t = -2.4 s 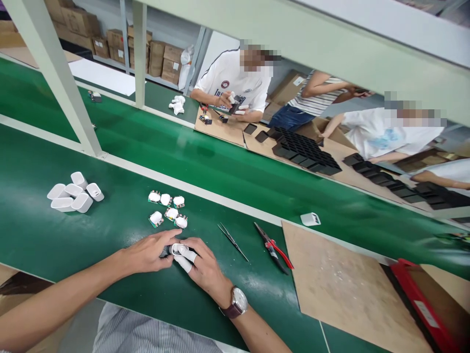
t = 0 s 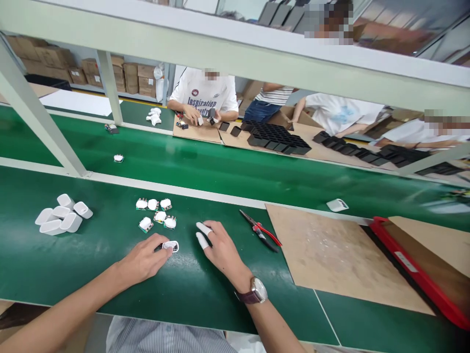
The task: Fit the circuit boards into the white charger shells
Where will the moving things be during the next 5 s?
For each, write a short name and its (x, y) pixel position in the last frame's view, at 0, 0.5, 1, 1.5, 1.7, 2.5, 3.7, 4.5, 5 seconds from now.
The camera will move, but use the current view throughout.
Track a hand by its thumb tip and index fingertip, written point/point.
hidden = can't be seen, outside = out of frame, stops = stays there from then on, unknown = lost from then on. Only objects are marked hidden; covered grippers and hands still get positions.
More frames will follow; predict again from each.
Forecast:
white charger shell: (170, 246) (161, 202) (192, 169) stops
white charger shell: (83, 209) (83, 209) (83, 209) (83, 209) (83, 209) (83, 209) (160, 250) (156, 251) (161, 251)
circuit board with white cap: (170, 223) (170, 223) (170, 223) (171, 221) (174, 231) (176, 234) (180, 241) (169, 251) hidden
circuit board with white cap: (118, 158) (118, 158) (118, 158) (118, 158) (155, 168) (139, 227) stops
left hand: (166, 253)/(170, 255) (152, 208)/(156, 204) (144, 172)/(146, 163) (142, 174)/(144, 165) (150, 172)/(152, 167) (131, 231)/(131, 225) (162, 261)/(165, 234) stops
right hand: (201, 234)/(195, 225) (197, 228)/(192, 219) (188, 234)/(184, 226) (174, 230)/(169, 217) (170, 236)/(171, 220) (179, 250)/(177, 227) (186, 247)/(179, 233) (177, 258)/(165, 236) (170, 261)/(162, 250)

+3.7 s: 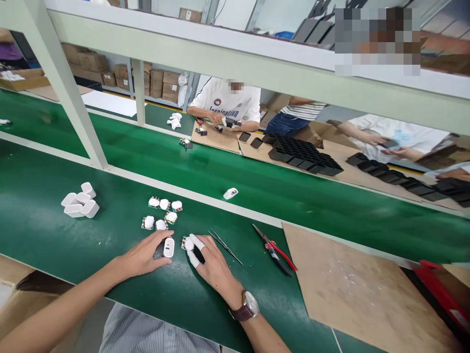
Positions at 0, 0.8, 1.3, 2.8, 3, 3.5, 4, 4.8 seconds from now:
white charger shell: (168, 247) (165, 247) (170, 248) (170, 195) (148, 164) (143, 173) stops
white charger shell: (90, 208) (90, 208) (90, 208) (90, 208) hidden hidden hidden (119, 236)
circuit board with white cap: (187, 243) (176, 250) hidden hidden hidden hidden hidden hidden
circuit board with white cap: (148, 223) (148, 223) (148, 223) (148, 223) (148, 223) (148, 223) (148, 223) (160, 238)
left hand: (167, 259)/(173, 233) (168, 255)/(175, 234) (167, 259)/(174, 232) (169, 201)/(169, 205) (152, 169)/(154, 170) (90, 196)/(91, 189) (92, 214)/(91, 216) (118, 244)/(117, 245)
right hand: (193, 250)/(188, 235) (183, 258)/(175, 235) (176, 260)/(169, 248) (187, 248)/(184, 246) (187, 251)/(182, 246) (102, 263)/(103, 248) (117, 253)/(114, 247) (163, 243)/(155, 232)

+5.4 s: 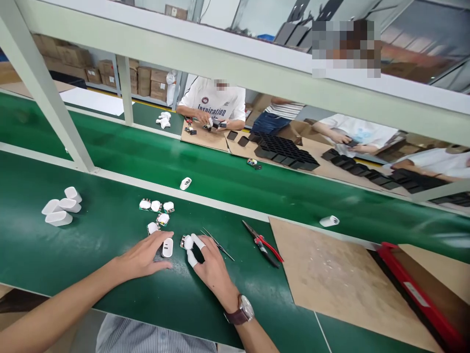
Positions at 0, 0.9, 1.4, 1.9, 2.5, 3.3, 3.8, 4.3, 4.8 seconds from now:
white charger shell: (167, 247) (160, 248) (160, 246) (160, 244) (171, 245) (168, 163) (188, 171) stops
white charger shell: (58, 218) (58, 218) (58, 218) (58, 218) (58, 218) (58, 218) (58, 218) (59, 219) (158, 240)
circuit board with white cap: (187, 242) (176, 250) hidden hidden hidden hidden hidden hidden hidden
circuit board with white cap: (168, 207) (168, 207) (168, 207) (168, 207) (168, 207) (168, 207) (167, 203) (180, 233) (178, 234)
circuit board with white cap: (8, 136) (8, 136) (8, 136) (8, 136) (8, 136) (8, 136) (140, 195) (137, 211) (137, 211)
left hand: (168, 262)/(174, 234) (165, 257)/(173, 234) (163, 260)/(170, 233) (162, 259)/(171, 231) (165, 254)/(167, 262) (156, 173)/(154, 165) (142, 196)/(143, 185) (69, 217)/(63, 215) (162, 246)/(161, 247)
right hand: (193, 249)/(189, 236) (183, 261)/(174, 257) (170, 260)/(164, 250) (172, 255)/(166, 242) (184, 250)/(179, 238) (187, 248)/(179, 236) (173, 209)/(164, 199) (191, 238)/(184, 222) (178, 243)/(177, 224)

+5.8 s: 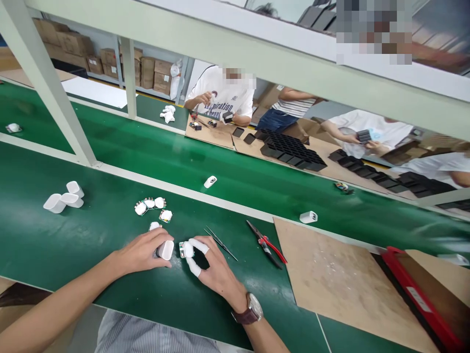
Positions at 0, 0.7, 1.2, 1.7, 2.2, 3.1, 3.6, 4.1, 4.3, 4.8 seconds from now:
white charger shell: (166, 250) (165, 249) (169, 253) (170, 256) (170, 256) (155, 159) (273, 193) stops
white charger shell: (72, 200) (72, 200) (72, 200) (72, 200) (72, 200) (72, 200) (68, 199) (149, 235) (171, 247) (166, 254)
circuit board with white cap: (187, 250) (174, 251) hidden hidden hidden hidden hidden hidden hidden hidden
circuit board with white cap: (166, 216) (166, 216) (166, 216) (166, 216) (166, 216) (165, 215) (175, 224) (177, 224) (179, 226) (182, 247)
left hand: (170, 265)/(173, 243) (172, 261)/(173, 240) (173, 263)/(177, 248) (171, 267)/(176, 239) (170, 269)/(176, 240) (149, 166)/(147, 168) (79, 196)/(71, 193) (145, 239)/(148, 238) (166, 255)/(179, 240) (171, 264)/(175, 233)
right hand: (192, 255)/(187, 241) (181, 260)/(173, 248) (174, 263)/(168, 253) (175, 266)/(166, 257) (177, 261)/(168, 250) (172, 226)/(165, 211) (180, 231)/(176, 214) (181, 233)/(181, 211) (184, 234)/(179, 220) (189, 254)/(183, 241)

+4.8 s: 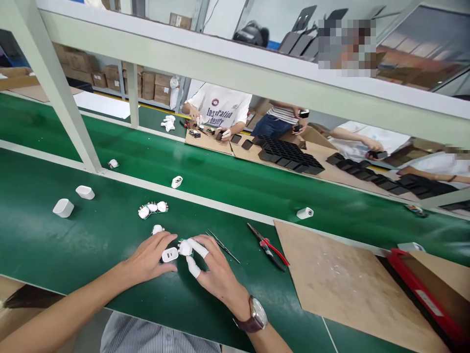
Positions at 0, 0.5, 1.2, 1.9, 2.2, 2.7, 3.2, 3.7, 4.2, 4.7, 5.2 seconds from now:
white charger shell: (170, 255) (167, 255) (166, 252) (167, 256) (170, 257) (181, 216) (173, 175) stops
white charger shell: (85, 192) (85, 192) (85, 192) (85, 192) (85, 192) (85, 192) (85, 192) (86, 195) (167, 240) (162, 241) (160, 239)
circuit board with white cap: (184, 248) (176, 257) (169, 254) hidden hidden hidden hidden hidden hidden hidden hidden
circuit board with white cap: (113, 164) (113, 164) (113, 164) (113, 164) (113, 164) (113, 164) (113, 164) (178, 202) (192, 236) (172, 229) (165, 229)
left hand: (174, 267)/(177, 236) (179, 266)/(174, 249) (175, 262)/(174, 248) (170, 262)/(172, 255) (167, 264)/(171, 254) (164, 223)/(167, 225) (130, 169)/(128, 162) (97, 195)/(92, 198) (164, 250)/(167, 252) (160, 251)/(172, 234) (164, 250)/(169, 229)
right hand: (191, 255)/(185, 242) (184, 267)/(179, 249) (180, 265)/(170, 246) (167, 267)/(162, 258) (188, 250)/(185, 237) (187, 246)/(182, 234) (187, 207)/(185, 195) (179, 207)/(175, 196) (180, 249)/(179, 229) (183, 253)/(175, 234) (183, 250)/(177, 240)

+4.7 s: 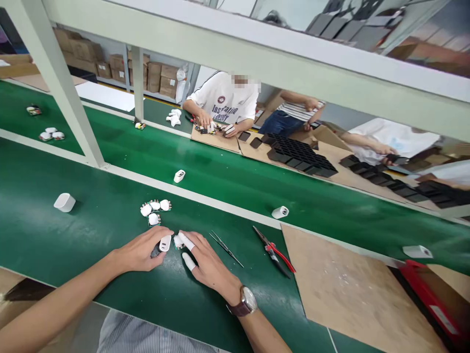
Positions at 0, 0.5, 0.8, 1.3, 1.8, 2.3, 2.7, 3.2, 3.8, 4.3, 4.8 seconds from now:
white charger shell: (164, 243) (163, 241) (163, 249) (162, 249) (164, 251) (165, 253) (164, 252) (181, 251) (169, 159) stops
circuit board with white cap: (178, 241) (174, 241) (177, 245) (164, 251) hidden hidden hidden hidden hidden hidden hidden
bunch of three white-capped circuit boards: (51, 134) (51, 134) (51, 134) (51, 134) (51, 134) (51, 134) (51, 134) (51, 134) (121, 154) (137, 158) (129, 202)
left hand: (162, 251)/(174, 235) (166, 250)/(171, 229) (166, 264)/(173, 241) (170, 259)/(171, 241) (170, 259)/(173, 244) (170, 261)/(177, 249) (170, 263)/(175, 247) (170, 248)/(167, 253) (143, 159)/(137, 152) (147, 163)/(140, 160) (131, 208)/(131, 189)
right hand: (185, 255)/(178, 235) (185, 252)/(179, 241) (189, 253)/(186, 237) (182, 260)/(176, 246) (178, 260)/(172, 251) (171, 262)/(167, 247) (177, 254)/(176, 240) (185, 249)/(181, 237) (184, 247)/(179, 238) (185, 246)/(179, 236) (168, 212)/(162, 203)

